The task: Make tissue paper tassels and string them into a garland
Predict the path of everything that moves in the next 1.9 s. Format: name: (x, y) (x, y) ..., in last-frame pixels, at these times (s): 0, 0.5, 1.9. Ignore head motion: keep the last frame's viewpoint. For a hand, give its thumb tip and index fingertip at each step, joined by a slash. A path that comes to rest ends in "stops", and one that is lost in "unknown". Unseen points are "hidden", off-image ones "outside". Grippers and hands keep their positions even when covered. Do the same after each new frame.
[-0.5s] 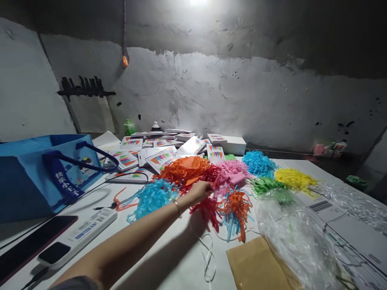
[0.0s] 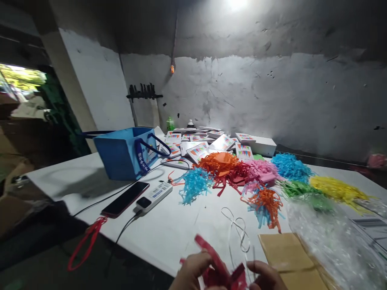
red tissue paper tassel: (220, 271) outside outside
left hand: (228, 284)/(227, 272) outside outside

